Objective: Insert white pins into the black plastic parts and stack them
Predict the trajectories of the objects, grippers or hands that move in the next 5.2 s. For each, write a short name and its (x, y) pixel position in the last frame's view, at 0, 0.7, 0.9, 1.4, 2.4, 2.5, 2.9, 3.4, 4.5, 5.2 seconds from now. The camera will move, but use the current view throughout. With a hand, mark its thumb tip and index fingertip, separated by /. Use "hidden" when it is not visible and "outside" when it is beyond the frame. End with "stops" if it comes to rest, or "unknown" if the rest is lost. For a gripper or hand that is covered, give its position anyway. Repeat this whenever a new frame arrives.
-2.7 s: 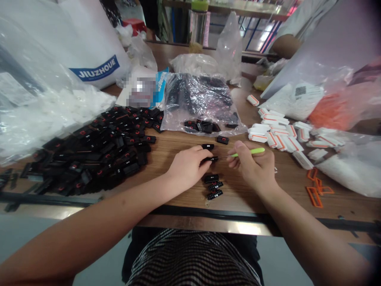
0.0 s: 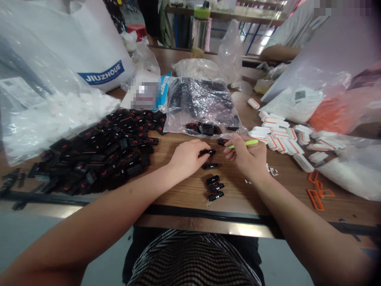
lime green pick tool: (249, 143) (248, 145) (247, 142) (288, 139) (302, 168) (303, 171) (310, 184) stops
black plastic part: (223, 142) (223, 142) (223, 142) (223, 142) (223, 142) (223, 142) (219, 152) (216, 172) (214, 180) (212, 181)
left hand: (207, 155)/(211, 152) (207, 155)/(211, 151) (207, 155)/(211, 151) (213, 157)/(212, 151) (177, 149)/(179, 151) (197, 156)/(200, 155) (210, 160)/(218, 149) (214, 175)/(214, 174) (211, 183)/(210, 182) (212, 185)/(215, 183)
right hand: (232, 134)/(226, 146) (232, 135)/(225, 148) (230, 134)/(225, 147) (265, 125)/(252, 138) (282, 167)/(283, 160) (268, 156)/(266, 152) (219, 153)/(216, 153) (263, 159)/(261, 162) (281, 172)/(279, 174) (223, 180)/(223, 184)

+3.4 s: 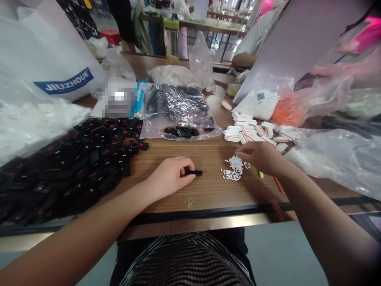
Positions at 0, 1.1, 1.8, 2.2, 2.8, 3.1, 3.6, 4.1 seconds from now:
black plastic part: (195, 172) (193, 180) (191, 181) (190, 181) (193, 182) stops
left hand: (193, 175)/(193, 174) (191, 183)/(190, 183) (192, 185)/(194, 183) stops
right hand: (236, 155)/(235, 158) (252, 165)/(251, 166) (200, 179)/(201, 182) (199, 182)/(198, 185) (214, 179)/(209, 177) (253, 168)/(252, 168) (252, 170)/(248, 170) (232, 174)/(233, 176)

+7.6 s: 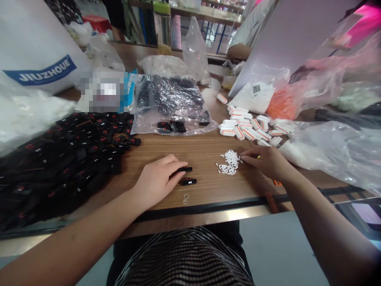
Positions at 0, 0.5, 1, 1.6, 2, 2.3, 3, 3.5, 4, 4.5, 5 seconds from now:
left hand: (183, 172)/(187, 166) (183, 173)/(184, 171) stops
right hand: (243, 158)/(240, 159) (198, 166)/(199, 169) (189, 167)/(191, 171) (188, 170)/(187, 174) (190, 171)/(186, 175) (223, 157)/(220, 158) (239, 155)/(240, 158) (187, 168)/(188, 170) (187, 170)/(189, 175) (190, 161)/(186, 164) (185, 132)/(180, 128)

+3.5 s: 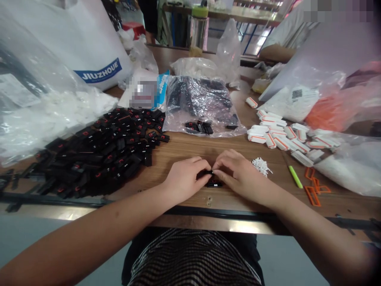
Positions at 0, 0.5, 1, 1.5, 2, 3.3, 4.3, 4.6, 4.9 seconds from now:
black plastic part: hidden hidden (209, 128) (210, 129) (212, 129) (209, 165) (208, 165) stops
left hand: (209, 175)/(208, 175) (209, 175)/(208, 175) (209, 176)/(210, 175) (204, 179)/(210, 175) (208, 167)/(208, 171) (204, 168)/(206, 165) stops
right hand: (215, 170)/(216, 173) (215, 173)/(215, 178) (219, 164)/(214, 167) (213, 134)/(207, 130) (210, 133)/(213, 134) (277, 174)/(280, 181) (214, 162)/(215, 165) stops

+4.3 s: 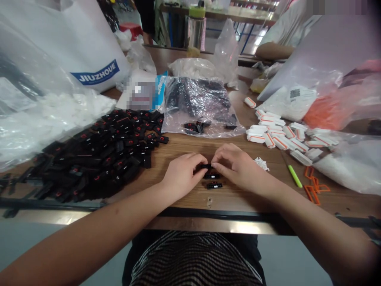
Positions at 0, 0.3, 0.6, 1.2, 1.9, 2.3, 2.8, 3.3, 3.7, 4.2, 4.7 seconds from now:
right hand: (213, 163)/(215, 166) (212, 165)/(213, 167) (213, 165)/(214, 168) (213, 164)/(213, 168) (212, 167)/(210, 170) (211, 169)/(212, 174) (277, 159)/(276, 162) (276, 169)/(270, 170) (278, 169)/(276, 171) (225, 166)/(227, 168) (210, 167)/(212, 170)

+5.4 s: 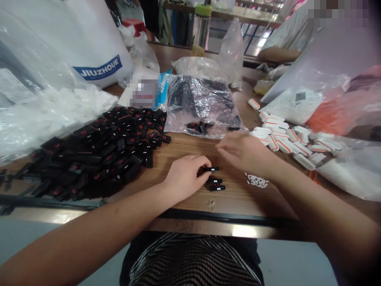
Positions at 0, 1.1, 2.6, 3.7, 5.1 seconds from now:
black plastic part: (209, 125) (208, 161) stops
left hand: (207, 173)/(208, 170) (204, 165)/(207, 161) stops
right hand: (219, 151)/(214, 153) (246, 157)/(242, 156) (283, 178)/(280, 179) (215, 163)/(214, 166) (274, 171)/(272, 173)

